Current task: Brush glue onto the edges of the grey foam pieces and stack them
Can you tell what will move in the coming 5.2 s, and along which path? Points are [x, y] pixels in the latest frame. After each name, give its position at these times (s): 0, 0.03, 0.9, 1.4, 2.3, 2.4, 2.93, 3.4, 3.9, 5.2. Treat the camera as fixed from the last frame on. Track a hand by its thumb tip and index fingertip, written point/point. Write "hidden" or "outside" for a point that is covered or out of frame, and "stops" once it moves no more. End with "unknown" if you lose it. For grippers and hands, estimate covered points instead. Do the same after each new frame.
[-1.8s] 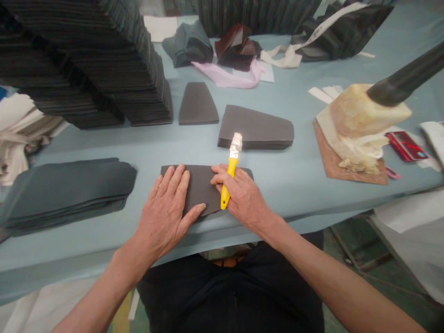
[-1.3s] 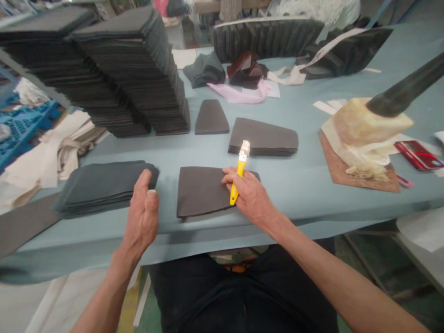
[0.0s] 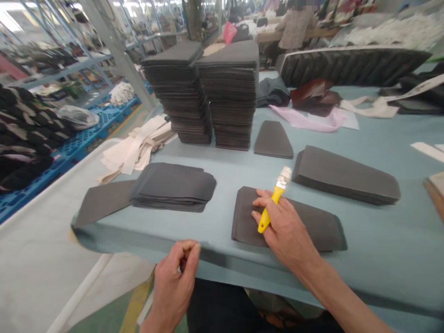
yellow-handled glue brush: [275, 198] [274, 198] [275, 196] [277, 195] [245, 203] [245, 205] [253, 205] [247, 204] [249, 212] [393, 219]
dark blue-grey fabric piece: [175, 181] [175, 181] [175, 181] [176, 178] [199, 221] [200, 221] [201, 224] [203, 224] [208, 226] [296, 220]
left hand: [195, 247]/[194, 256] [194, 246]/[194, 251] [194, 198]/[195, 182] [196, 191]/[197, 192] [215, 233]/[223, 223] [217, 235]/[225, 226] [218, 237]/[224, 227] [220, 249]/[216, 231] [187, 216]/[180, 213] [257, 205]/[241, 207]
right hand: [254, 213]/[252, 207] [254, 213]/[252, 207] [255, 212]/[253, 206] [255, 214]/[254, 207] [219, 212]/[228, 209] [217, 214]/[229, 210] [230, 209]/[240, 211] [237, 220]/[234, 213] [240, 226]/[232, 226] [348, 222]/[365, 225]

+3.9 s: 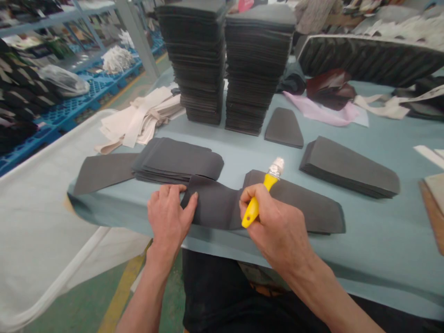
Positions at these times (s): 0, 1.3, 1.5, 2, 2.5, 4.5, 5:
yellow-handled glue brush: [264, 191] [401, 207] [399, 207] [388, 209] [381, 211] [399, 214] outside
dark blue-grey fabric piece: [216, 203] [303, 200] [300, 202] [296, 202] [292, 200] [266, 201] [264, 200]
left hand: [193, 193]/[185, 191] [271, 185]/[253, 187] [272, 190]/[253, 192] [271, 191]/[251, 196] [267, 190]/[252, 194] unknown
right hand: [252, 204]/[244, 204] [355, 209]/[371, 211] [355, 210]/[370, 214] [347, 211]/[361, 213] [341, 214]/[360, 217] [357, 212]/[368, 218] [392, 218]/[409, 225]

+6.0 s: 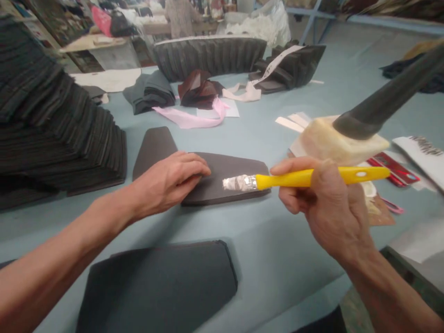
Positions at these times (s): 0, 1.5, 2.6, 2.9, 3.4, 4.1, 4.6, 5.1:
yellow-handled glue brush: [298, 179] [272, 176] [213, 125] [203, 129] [225, 128] [290, 137] [337, 145] [358, 171]
left hand: [202, 178]/[209, 179] [196, 172]/[205, 177] [208, 189]/[209, 179] [209, 194]/[209, 179] [210, 197]/[208, 178] [209, 196]/[207, 178] [208, 201]/[204, 177] [192, 185]/[204, 174]
right hand: [319, 154]/[267, 174] [249, 164]/[253, 185] [202, 106]/[205, 131] [189, 111]/[196, 134] [210, 115]/[217, 136] [278, 129]/[278, 145] [317, 131]/[305, 153] [343, 160]/[322, 158]

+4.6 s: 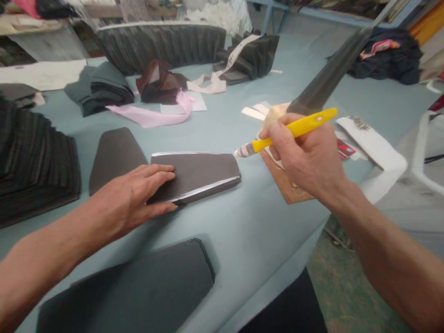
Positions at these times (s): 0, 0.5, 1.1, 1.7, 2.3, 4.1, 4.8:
yellow-handled glue brush: [283, 133] [295, 155] [313, 165] hidden hidden [224, 271] [221, 272]
grey tapered foam piece: [194, 174] [194, 172] [151, 194] hidden hidden [134, 297] [116, 311]
left hand: [177, 204]/[174, 179] [159, 190]/[173, 176] [79, 232]/[79, 225] unknown
right hand: [264, 121]/[260, 143] [283, 147]/[270, 147] [256, 198]/[264, 207] unknown

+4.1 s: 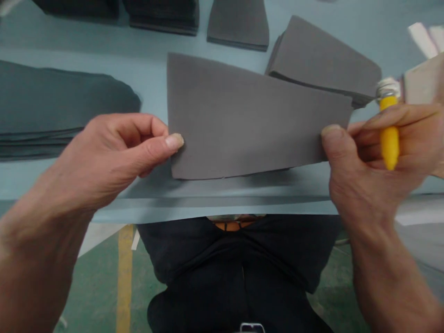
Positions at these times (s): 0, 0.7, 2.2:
yellow-handled glue brush: [389, 120] [373, 125] [358, 126]
grey tapered foam piece: [253, 120] [241, 121] [241, 126]
left hand: [186, 136]/[161, 158] [180, 137]/[159, 149] [182, 140]/[166, 150]
right hand: [312, 132]/[359, 128] [309, 139]/[344, 137] [306, 138]/[327, 140]

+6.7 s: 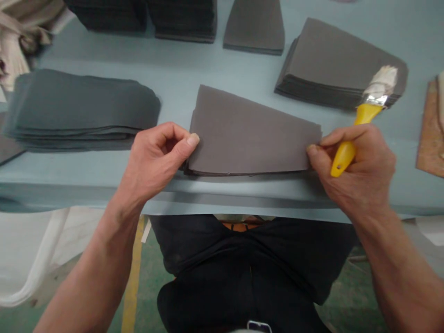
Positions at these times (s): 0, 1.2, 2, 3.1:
yellow-handled glue brush: [363, 120] [349, 123] stops
grey tapered foam piece: [251, 135] [242, 138] [242, 133] [242, 128]

